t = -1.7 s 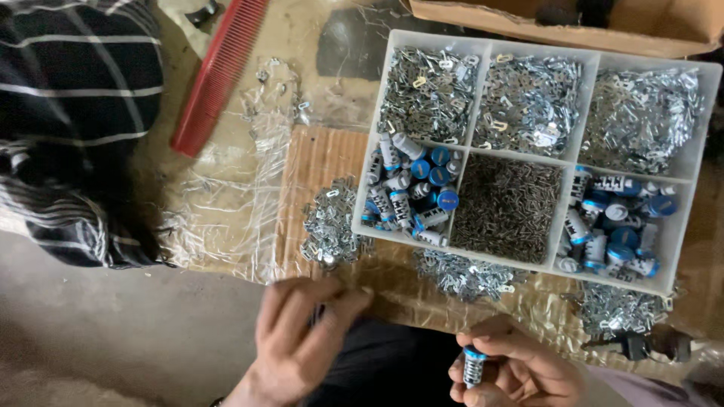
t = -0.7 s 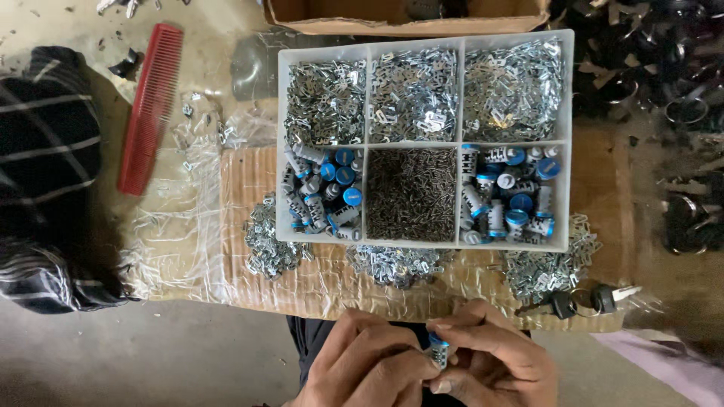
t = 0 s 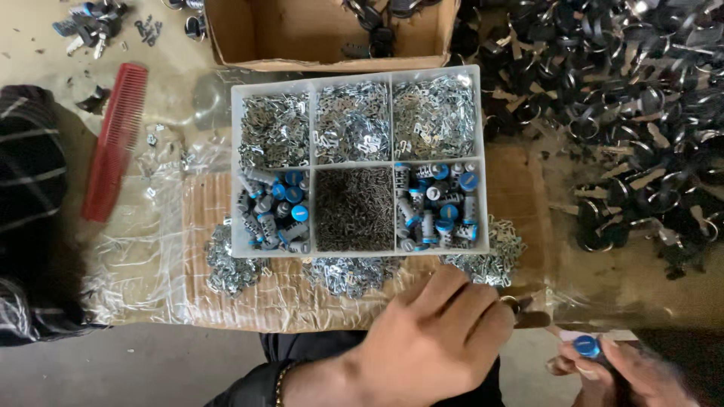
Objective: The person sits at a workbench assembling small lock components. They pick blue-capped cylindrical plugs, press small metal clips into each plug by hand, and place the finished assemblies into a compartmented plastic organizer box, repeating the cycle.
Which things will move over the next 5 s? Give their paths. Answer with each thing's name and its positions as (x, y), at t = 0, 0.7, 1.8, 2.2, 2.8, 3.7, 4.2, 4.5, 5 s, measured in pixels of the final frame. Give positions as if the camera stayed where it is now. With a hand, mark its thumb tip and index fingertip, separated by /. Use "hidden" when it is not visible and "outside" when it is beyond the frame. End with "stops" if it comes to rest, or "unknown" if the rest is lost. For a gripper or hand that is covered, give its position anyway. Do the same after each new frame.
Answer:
blue-capped lock plug: (586, 348) (402, 347) (417, 357) (413, 346) (359, 38) stops
black-headed keys on a ring: (515, 310) (315, 350) (366, 372) (347, 345) (382, 28) stops
left hand: (490, 338)/(501, 304) (345, 354)/(336, 341) (357, 350)/(368, 343) (378, 342)/(357, 330) (265, 137)/(280, 102) (367, 219)/(365, 206) (379, 208)/(369, 189) (373, 216)/(369, 206) (379, 223)/(368, 217)
right hand: (599, 334)/(577, 316) (428, 341)/(425, 324) (433, 358)/(432, 358) (438, 350)/(435, 328) (482, 208)/(464, 183) (412, 216)/(419, 175) (420, 226)/(422, 190) (415, 230)/(423, 196) (415, 233)/(420, 199)

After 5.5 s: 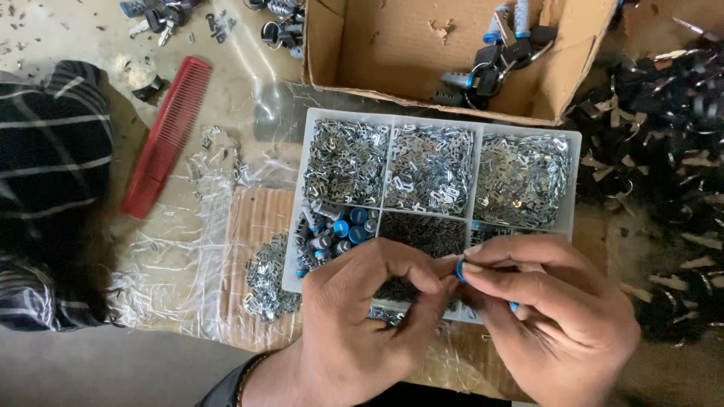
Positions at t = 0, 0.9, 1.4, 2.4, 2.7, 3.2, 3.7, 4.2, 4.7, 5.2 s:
blue-capped lock plug: (460, 272) (475, 265) (475, 266) (479, 255) (475, 260) (474, 276) (474, 284) (455, 293) outside outside
left hand: (442, 279)/(424, 277) (449, 275)/(454, 255) (441, 277)/(447, 256) (419, 266)/(434, 234) (445, 268)/(437, 253) (452, 282)/(432, 273) (446, 289)/(427, 283) (429, 308)/(405, 278) (631, 283)/(630, 271) outside
right hand: (468, 283)/(480, 264) (479, 278)/(493, 246) (477, 281)/(493, 247) (471, 277)/(495, 232) (473, 278)/(492, 239) (470, 289)/(490, 265) (467, 294)/(497, 279) (455, 300)/(483, 276) outside outside/(594, 403)

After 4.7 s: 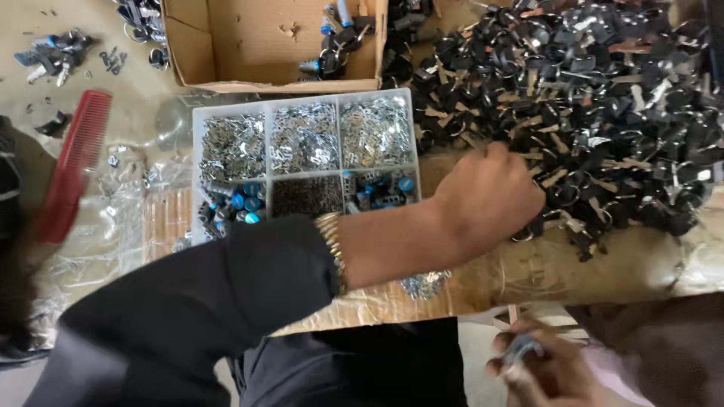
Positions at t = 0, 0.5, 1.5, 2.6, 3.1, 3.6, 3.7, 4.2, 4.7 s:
blue-capped lock plug: (519, 350) (489, 340) (495, 343) (384, 406) (410, 384) (337, 375) (326, 376) (322, 368) (379, 376)
left hand: (500, 209)/(498, 200) (334, 380)/(338, 368) (258, 368)/(262, 344) (380, 394)/(377, 369) (359, 362)/(354, 346) (296, 388)/(290, 366) (291, 386)/(281, 374) (268, 404)/(270, 377) (263, 336)/(227, 275)
right hand: (514, 360)/(538, 338) (493, 361)/(511, 324) (488, 318)/(482, 293) outside/(411, 389) outside/(419, 359) (368, 401)/(369, 363) (357, 405)/(357, 360) (369, 384)/(367, 356) (389, 355)/(378, 343)

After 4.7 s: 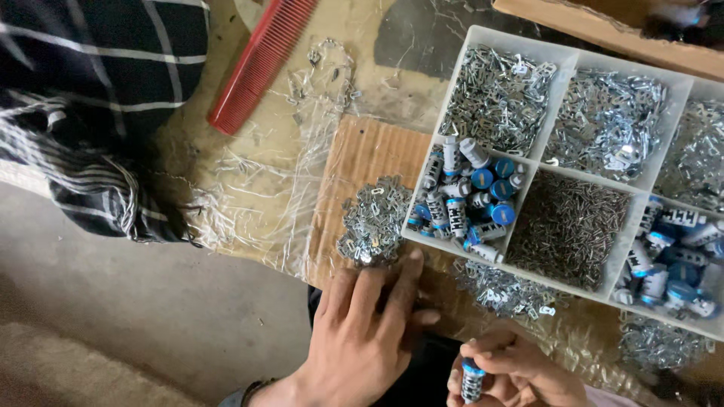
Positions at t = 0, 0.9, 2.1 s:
blue-capped lock plug: (472, 380) (478, 371) (480, 368)
left hand: (407, 315)/(408, 245) (470, 374)/(470, 366) outside/(474, 386)
right hand: (490, 365)/(479, 346) (470, 399)/(486, 350) (479, 400)/(490, 360)

